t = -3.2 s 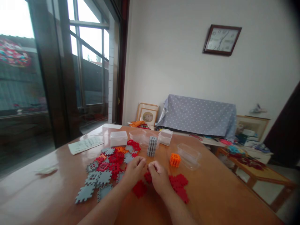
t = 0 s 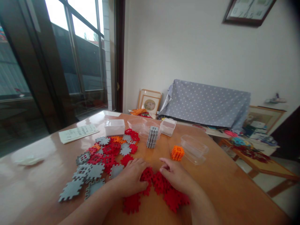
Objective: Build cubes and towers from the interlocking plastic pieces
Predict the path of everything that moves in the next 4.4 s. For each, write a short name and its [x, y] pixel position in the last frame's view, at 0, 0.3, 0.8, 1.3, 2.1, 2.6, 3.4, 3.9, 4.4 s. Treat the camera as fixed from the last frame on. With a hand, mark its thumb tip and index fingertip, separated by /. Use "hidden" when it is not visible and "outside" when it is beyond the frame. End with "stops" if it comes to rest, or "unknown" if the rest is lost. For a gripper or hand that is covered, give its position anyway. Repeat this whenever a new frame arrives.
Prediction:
red interlocking square piece: [147, 173] [141, 161] [140, 159] [137, 161] stops
red window square piece: hidden [146, 172] [146, 172] [146, 172] [146, 172] [146, 172] [146, 167] [152, 161] [144, 161]
left hand: [145, 184]/[152, 170] [142, 167]/[143, 159] [140, 163]/[139, 163] [135, 163]/[136, 161] [132, 161]/[135, 162] [132, 162]/[135, 163] [137, 172]/[140, 169] [134, 165]/[139, 164] [142, 169]/[146, 157]
right hand: [162, 169]/[159, 159] [162, 165]/[160, 156] [160, 165]/[160, 156] [159, 166]/[159, 157] [162, 166]/[160, 157] [157, 186]/[156, 165] [150, 174]/[144, 159] [157, 157]/[156, 153] [151, 156]/[151, 154]

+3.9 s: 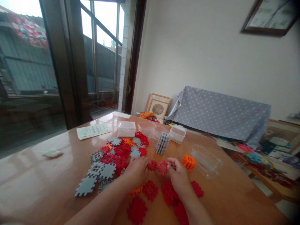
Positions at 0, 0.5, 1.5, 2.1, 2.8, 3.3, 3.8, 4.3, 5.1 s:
red window square piece: [163, 167] [156, 166] [152, 164] [152, 164] [152, 164] [152, 164] [152, 164] hidden hidden
red window square piece: [150, 190] [150, 190] [150, 190] [150, 190] [150, 190] [150, 190] [151, 191] [158, 169] [156, 164]
left hand: [145, 169]/[150, 169] [153, 175]/[157, 163] [150, 171]/[151, 162] [146, 171]/[148, 165] [146, 170]/[147, 167] [146, 165]/[147, 159] [149, 164]/[150, 163] [157, 167]/[157, 164] [158, 164]/[156, 156]
right hand: [169, 164]/[168, 160] [163, 163]/[162, 160] [164, 160]/[163, 158] [163, 168]/[161, 161] [161, 174]/[158, 161] [156, 191]/[157, 178] [155, 199]/[156, 192] [161, 177]/[160, 166] [162, 173]/[162, 159]

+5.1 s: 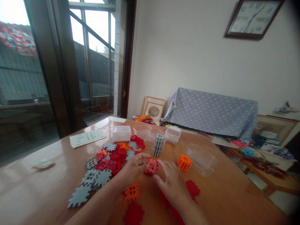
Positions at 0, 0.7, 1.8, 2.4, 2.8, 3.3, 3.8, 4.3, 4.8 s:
orange window square piece: [132, 191] [132, 191] [132, 191] [132, 191] [132, 191] [132, 191] [132, 191] [128, 189] [137, 184]
left hand: [152, 167]/[150, 159] [149, 176]/[153, 160] [145, 175]/[146, 164] [142, 173]/[143, 171] [141, 172]/[143, 169] [138, 165]/[142, 159] [136, 161]/[139, 160] [137, 162]/[140, 160] [144, 167]/[146, 167]
right hand: [157, 175]/[157, 161] [160, 175]/[159, 163] [158, 174]/[157, 164] [157, 180]/[153, 165] [158, 177]/[156, 165] [141, 207]/[143, 198] outside/[138, 209] [130, 201]/[132, 191] [142, 188]/[140, 192]

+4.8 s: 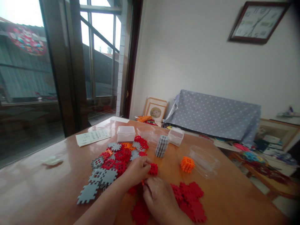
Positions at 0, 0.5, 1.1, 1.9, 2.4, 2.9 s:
orange window square piece: [143, 184] [148, 177] [152, 179] [165, 168] [172, 165] [191, 159]
left hand: [149, 167]/[151, 167] [152, 163]/[152, 168] [156, 171]/[155, 168] [166, 175]/[164, 164] [172, 175]/[168, 161] [181, 156]/[179, 161]
right hand: [148, 188]/[146, 191] [155, 175]/[152, 181] [159, 170]/[157, 171] [167, 176]/[166, 161] [179, 168]/[177, 160] [199, 161]/[200, 159]

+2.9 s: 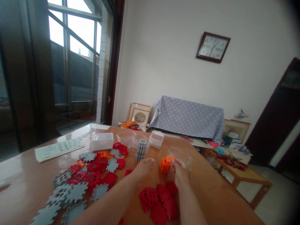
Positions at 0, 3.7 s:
orange window square piece: [168, 161] [156, 159]
right hand: [173, 161]/[175, 160] [168, 156]/[164, 155]

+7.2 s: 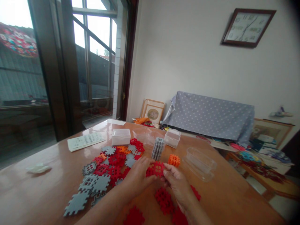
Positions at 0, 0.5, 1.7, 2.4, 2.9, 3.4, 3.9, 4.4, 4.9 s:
red window square piece: [157, 169] hidden [148, 172] stops
red window square piece: [163, 196] [163, 196] [163, 196] [162, 196] [161, 184] [162, 182] [159, 171] [156, 166] [148, 165]
right hand: [165, 169]/[162, 165] [166, 169]/[164, 166] [167, 168]/[165, 168] [163, 194]/[163, 181] [164, 193]/[161, 180] [165, 188]/[162, 177] [165, 179]/[162, 162] [162, 177]/[164, 160] [162, 174]/[163, 163]

